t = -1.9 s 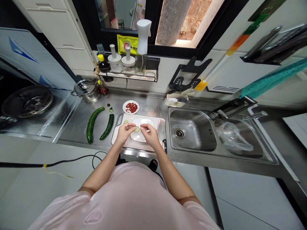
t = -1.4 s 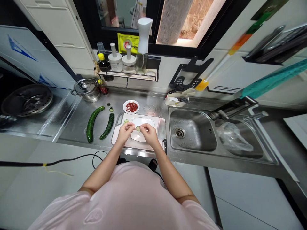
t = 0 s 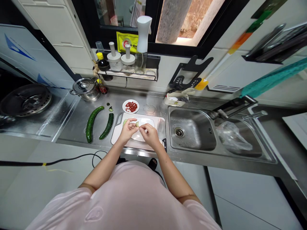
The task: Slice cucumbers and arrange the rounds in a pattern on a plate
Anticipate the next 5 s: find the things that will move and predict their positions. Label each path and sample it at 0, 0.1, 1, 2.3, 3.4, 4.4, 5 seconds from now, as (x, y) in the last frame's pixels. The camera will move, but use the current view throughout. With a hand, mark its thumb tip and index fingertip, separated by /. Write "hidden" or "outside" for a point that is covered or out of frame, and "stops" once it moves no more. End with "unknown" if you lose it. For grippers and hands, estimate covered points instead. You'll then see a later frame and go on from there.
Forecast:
thin cucumber slice: (138, 126) (138, 125) (141, 125) (143, 121) stops
left hand: (140, 128)/(137, 120) (140, 128)/(137, 120) (141, 126)/(140, 121) (141, 121)/(143, 119) stops
right hand: (141, 128)/(139, 130) (141, 128)/(140, 130) (144, 126)/(143, 127) (144, 124)/(144, 123) stops

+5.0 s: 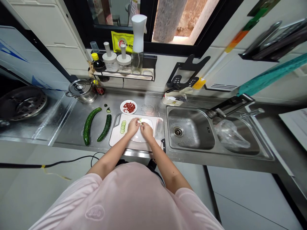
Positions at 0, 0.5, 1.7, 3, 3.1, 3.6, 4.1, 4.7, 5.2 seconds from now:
thin cucumber slice: (122, 132) (122, 132) (122, 131) (136, 127) (137, 127) (139, 129) (140, 130) (139, 130) (137, 127)
left hand: (139, 123)/(139, 120) (133, 132)/(133, 130) (121, 132)/(120, 132) (136, 127)/(134, 126) (136, 128)/(135, 126) (136, 126)/(137, 129) (140, 131)/(138, 130) (139, 129)/(136, 128) (139, 130)/(136, 124)
right hand: (142, 125)/(142, 123) (140, 133)/(140, 131) (144, 136)/(142, 135) (142, 127)/(141, 125) (141, 127)/(139, 124) (142, 126)/(141, 128) (142, 127)/(141, 129) stops

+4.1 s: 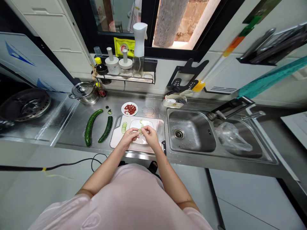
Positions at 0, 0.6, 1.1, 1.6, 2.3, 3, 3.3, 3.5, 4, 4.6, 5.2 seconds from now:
thin cucumber slice: (140, 131) (140, 131) (138, 129) (136, 128) (140, 127) (141, 125) stops
left hand: (140, 132)/(138, 131) (139, 131)/(137, 130) (139, 131)/(137, 125) (139, 130)/(137, 123) (138, 127)/(137, 126) (138, 124)/(139, 123) (138, 124)/(139, 123) (138, 124)/(139, 123) (138, 124)/(139, 123) (141, 123)/(139, 123) (141, 123)/(139, 123)
right hand: (142, 129)/(142, 131) (142, 130)/(141, 132) (141, 131)/(141, 133) (139, 131)/(140, 132) (143, 127)/(144, 127) (144, 123)/(144, 124) (145, 123)/(144, 123) (144, 123)/(145, 123) (144, 123)/(145, 121) stops

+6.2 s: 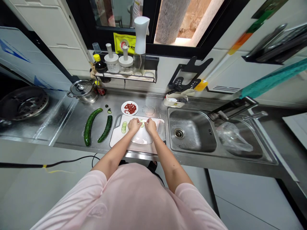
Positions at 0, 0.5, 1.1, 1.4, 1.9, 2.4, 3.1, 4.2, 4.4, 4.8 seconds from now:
left hand: (141, 123)/(139, 123) (140, 123)/(139, 123) (140, 123)/(139, 122) (139, 122)/(139, 122) (141, 125)/(141, 125) (132, 133)/(132, 132) (125, 133)/(122, 133) (124, 132)/(122, 132) (123, 132)/(122, 131) (129, 129)/(126, 127)
right hand: (146, 123)/(147, 122) (146, 123)/(147, 121) (146, 122)/(147, 122) (147, 121)/(147, 121) (147, 124)/(146, 124) (147, 136)/(147, 136) (149, 138)/(149, 139) (149, 140)/(149, 141) (150, 141)/(149, 142) (149, 139)/(148, 140)

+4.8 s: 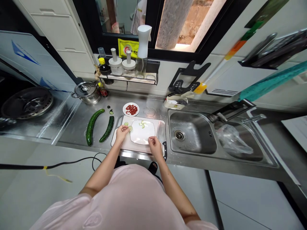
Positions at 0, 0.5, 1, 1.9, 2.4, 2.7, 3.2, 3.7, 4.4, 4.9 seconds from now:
thin cucumber slice: (130, 128) (138, 128) (140, 131) (142, 131) (142, 132) (142, 137) (146, 139) (149, 134) (151, 131) (150, 132)
left hand: (130, 129)/(128, 127) (137, 129)/(134, 127) (139, 128)/(138, 127) (141, 132)/(141, 130) (141, 132)/(141, 131) (141, 132)/(143, 133) (147, 138)/(145, 134) (149, 135)/(148, 131) (149, 131)/(150, 129) (150, 132)/(150, 131)
right hand: (150, 139)/(149, 140) (148, 129)/(148, 129) (142, 129)/(142, 131) (143, 129)/(143, 132) (144, 131)/(143, 133) (145, 134)/(144, 136) (148, 139)/(148, 141) (151, 137)/(151, 139) (152, 136)/(153, 135) (151, 137)/(151, 135)

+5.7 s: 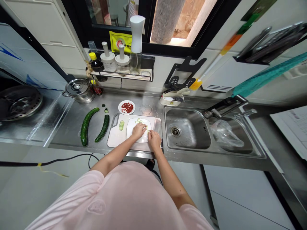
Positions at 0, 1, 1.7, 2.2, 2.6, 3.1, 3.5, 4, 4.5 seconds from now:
left hand: (146, 129)/(147, 127) (147, 129)/(146, 127) (146, 129)/(146, 127) (146, 129)/(146, 127) (146, 129)/(146, 127) (146, 129)/(146, 127) (145, 132)/(145, 130) (141, 136)/(141, 134) (122, 131)/(123, 130)
right hand: (150, 133)/(150, 131) (149, 134)/(149, 131) (149, 133)/(148, 131) (149, 133)/(148, 131) (149, 133)/(148, 131) (148, 134)/(149, 131) (149, 136)/(149, 134) (146, 138)/(145, 136) (146, 137)/(145, 136)

